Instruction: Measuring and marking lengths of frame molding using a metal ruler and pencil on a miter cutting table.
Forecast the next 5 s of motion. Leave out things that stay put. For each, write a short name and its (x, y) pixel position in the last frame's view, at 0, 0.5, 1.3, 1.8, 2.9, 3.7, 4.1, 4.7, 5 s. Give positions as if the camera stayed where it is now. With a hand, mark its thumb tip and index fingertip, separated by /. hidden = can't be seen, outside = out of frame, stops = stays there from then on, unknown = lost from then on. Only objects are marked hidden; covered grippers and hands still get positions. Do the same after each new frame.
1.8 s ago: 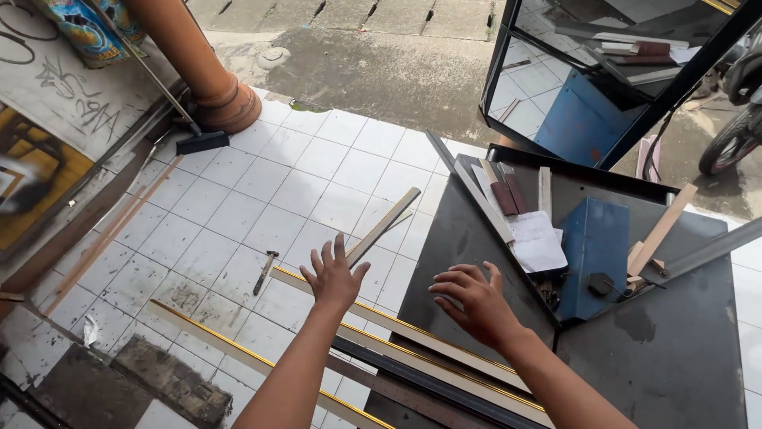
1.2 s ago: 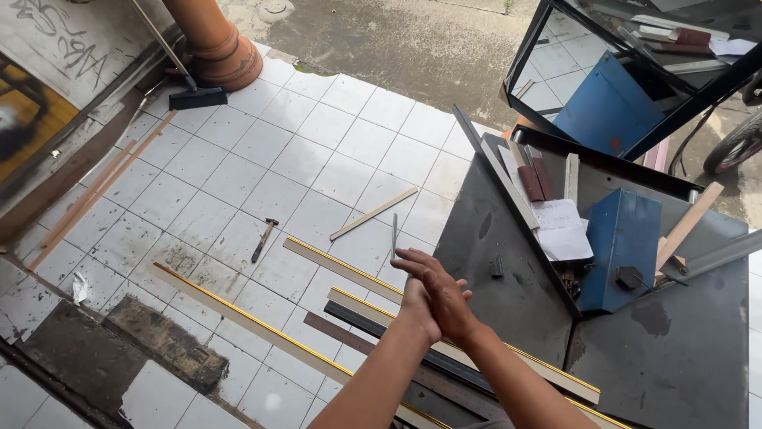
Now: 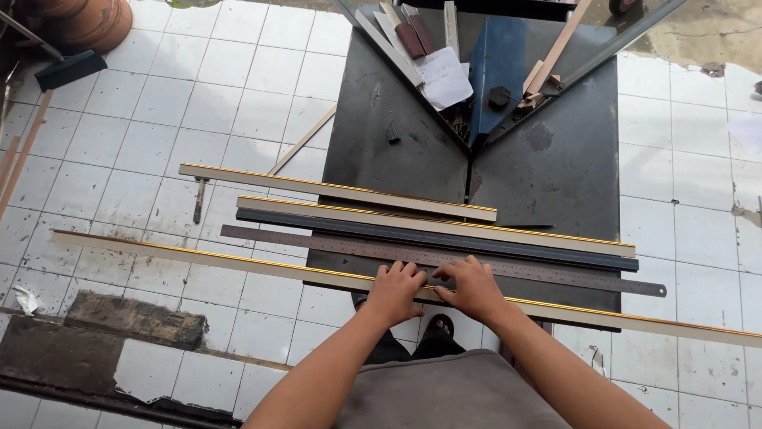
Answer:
long beige gold-edged molding: (426, 293) (438, 294) (459, 180) (474, 183) (483, 173) (496, 174) (485, 172) (488, 163) (489, 164)
short beige gold-edged molding: (337, 192) (337, 192) (337, 192) (336, 190) (351, 171) (344, 169) (322, 159) (326, 149) (327, 147)
left hand: (420, 314)/(419, 285) (413, 300)/(391, 284) (343, 176)/(348, 161) (390, 201)/(404, 170) (409, 181)/(412, 152) (398, 182)/(404, 156) (378, 172)/(386, 151) (382, 162)/(390, 142) (381, 163)/(389, 141)
right hand: (438, 289)/(436, 279) (488, 310)/(477, 290) (557, 201)/(544, 178) (541, 202)/(531, 184) (548, 186)/(538, 179) (566, 192)/(562, 182) (524, 178)/(526, 169) (527, 167)/(531, 158) (527, 168)/(530, 159)

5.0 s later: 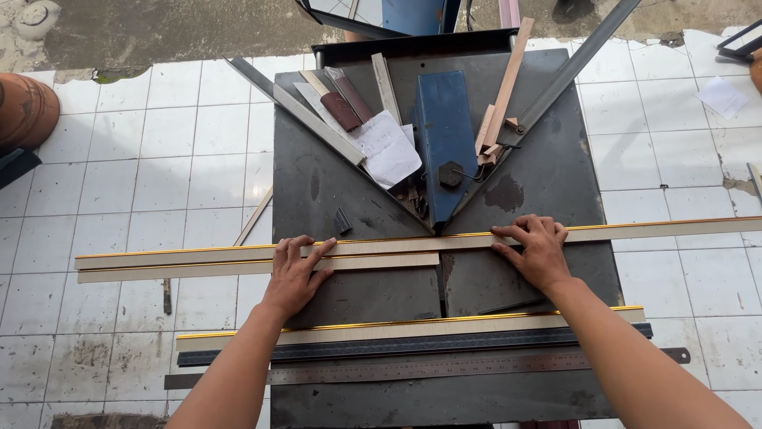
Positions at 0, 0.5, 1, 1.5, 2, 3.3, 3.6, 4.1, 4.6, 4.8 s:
long beige gold-edged molding: (452, 242) (444, 244) (445, 243) (447, 241) (462, 238) (568, 261) (467, 282) (292, 249) (63, 330) (90, 325)
short beige gold-edged molding: (260, 267) (261, 268) (261, 266) (259, 264) (258, 261) (354, 293) stops
cut molding piece with black back: hidden hidden hidden hidden hidden (293, 292) (138, 386) stops
left hand: (328, 268)/(332, 241) (328, 269)/(331, 242) (324, 268)/(329, 241) (327, 265)/(331, 239) (326, 261)/(331, 235) (420, 292)/(413, 256) (163, 291)/(214, 281) (121, 361)/(116, 353) outside outside
right hand: (496, 242)/(497, 230) (495, 246)/(496, 233) (492, 244)/(494, 231) (494, 242)/(495, 229) (490, 241)/(493, 230) (414, 286)/(404, 263) (453, 282)/(454, 264) (342, 227)/(355, 216) (82, 309)/(43, 295) (69, 334)/(54, 322)

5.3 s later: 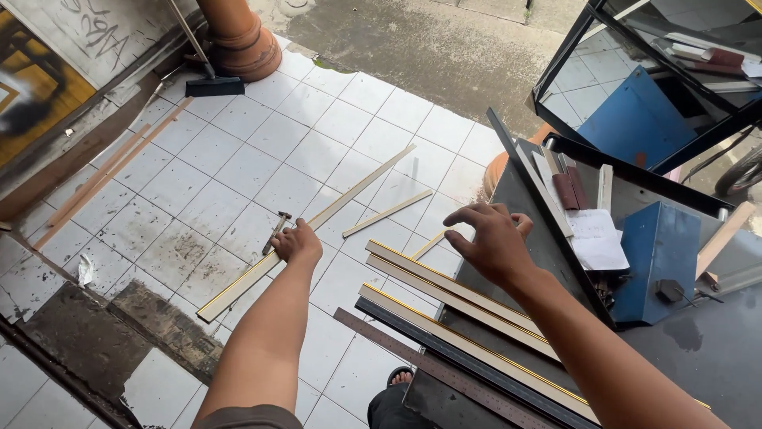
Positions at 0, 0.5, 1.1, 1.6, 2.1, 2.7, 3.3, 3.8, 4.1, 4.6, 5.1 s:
long beige gold-edged molding: (316, 224) (360, 241) stops
short beige gold-edged molding: (476, 316) (476, 316) (476, 316) (476, 316) (547, 338) (535, 372) outside outside stops
cut molding piece with black back: (476, 300) (476, 300) (476, 300) (476, 300) (551, 324) (568, 400) outside outside outside stops
beige gold-edged molding with black back: (482, 355) (482, 355) (482, 355) (482, 355) (589, 397) (607, 402) (575, 396) (584, 409) (587, 365) (580, 258) (517, 212)
left hand: (306, 235)/(300, 229) (310, 227)/(313, 207) (358, 259)/(356, 243) (521, 343)/(512, 360) (541, 346)/(557, 322) (583, 421)/(594, 395) outside/(577, 412) outside/(596, 414) (619, 388)/(605, 392) (557, 292)/(545, 264) (567, 338)/(558, 311)
right hand: (450, 234)/(445, 222) (362, 244)/(358, 229) (360, 278)/(359, 262) (589, 365)/(576, 380) outside/(649, 422) outside/(638, 413) outside outside (643, 402)/(642, 391) (641, 398)/(649, 380) (587, 357)/(587, 340)

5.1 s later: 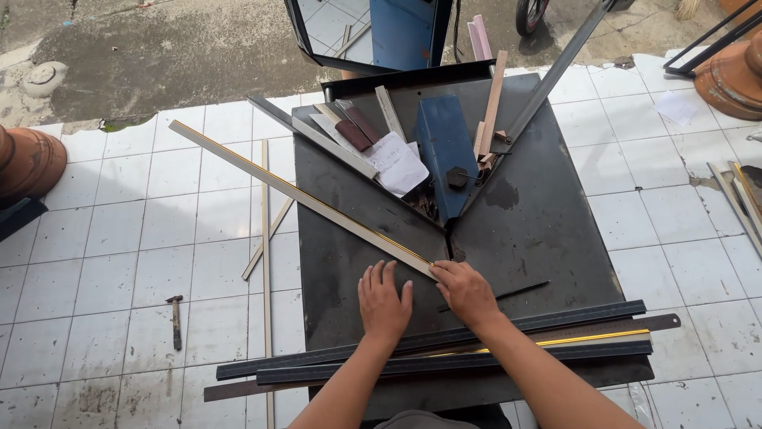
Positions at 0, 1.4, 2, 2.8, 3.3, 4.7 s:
beige gold-edged molding with black back: (307, 200) (329, 157) (330, 141) (328, 155) stops
left hand: (409, 284)/(393, 264) (419, 221)/(386, 199) (415, 201)/(385, 180) (417, 215)/(386, 195) stops
right hand: (440, 284)/(433, 269) (495, 224)/(492, 209) (492, 205)/(490, 192) (496, 220)/(494, 207) stops

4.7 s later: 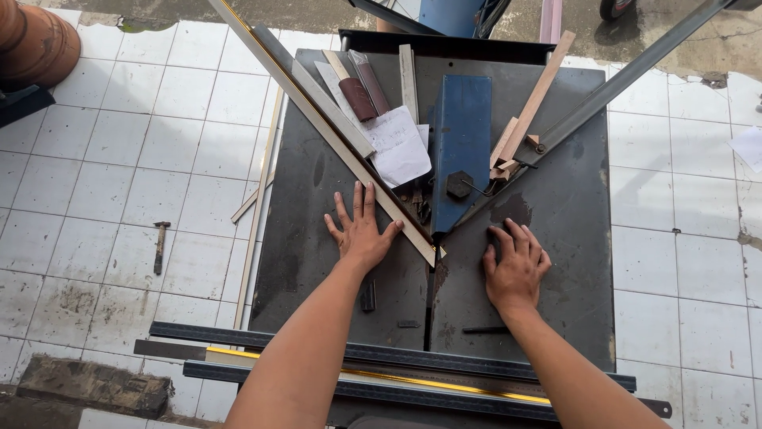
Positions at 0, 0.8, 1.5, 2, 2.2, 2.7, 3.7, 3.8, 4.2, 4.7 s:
small black molding offcut: (368, 296) (368, 296) (368, 296) (368, 296) (362, 300) (350, 350) (699, 230) (673, 203) hidden hidden
left hand: (402, 221)/(370, 185) (400, 219)/(372, 183) (403, 211)/(376, 174) (399, 232)/(371, 196) (388, 306)/(370, 281) (361, 317)/(356, 296) (657, 242)/(660, 231) (664, 243)/(666, 232) (671, 244)/(662, 230) (513, 243)/(541, 285)
right hand: (492, 249)/(494, 232) (491, 247)/(495, 231) (494, 237)/(498, 223) (439, 271)/(444, 270) (449, 296)/(451, 298) (426, 317)/(421, 326) (658, 218)/(645, 216) (639, 195)/(625, 193) (604, 177)/(586, 189) (602, 268)/(578, 266)

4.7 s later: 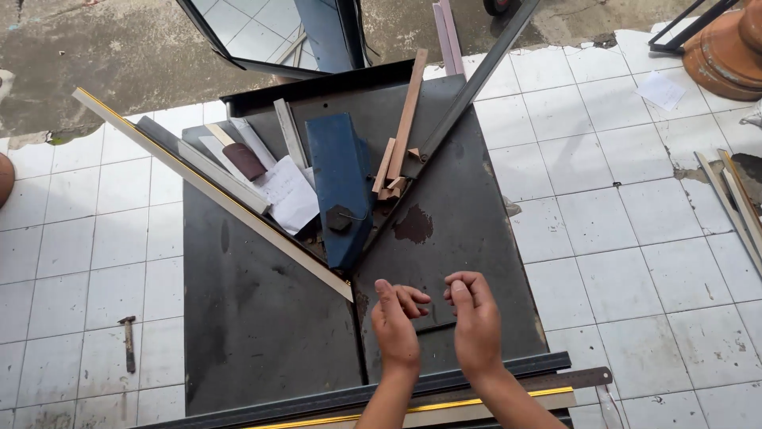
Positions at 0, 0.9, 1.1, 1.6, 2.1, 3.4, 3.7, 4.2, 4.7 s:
beige gold-edged molding with black back: (214, 194) (224, 248) (222, 208) (440, 387) (439, 370) (428, 357) (397, 321) (378, 335) (360, 345)
long metal ruler: (417, 402) (417, 402) (417, 402) (417, 402) (417, 402) (392, 336) (389, 342) (385, 347) (363, 353)
black pencil: (438, 328) (438, 328) (438, 328) (438, 328) (438, 328) (438, 328) (442, 331) (448, 336) (404, 292)
left hand: (377, 282)/(415, 314) (183, 367)/(189, 353) (111, 384)/(135, 361) outside outside (119, 425)/(144, 410) outside/(151, 426) outside/(130, 423) outside/(125, 425)
right hand: (463, 283)/(446, 285) (210, 377)/(229, 368) outside outside (391, 428)/(376, 400) outside/(371, 406) (334, 395)/(327, 361) (357, 359)/(356, 350) (403, 328)/(409, 317)

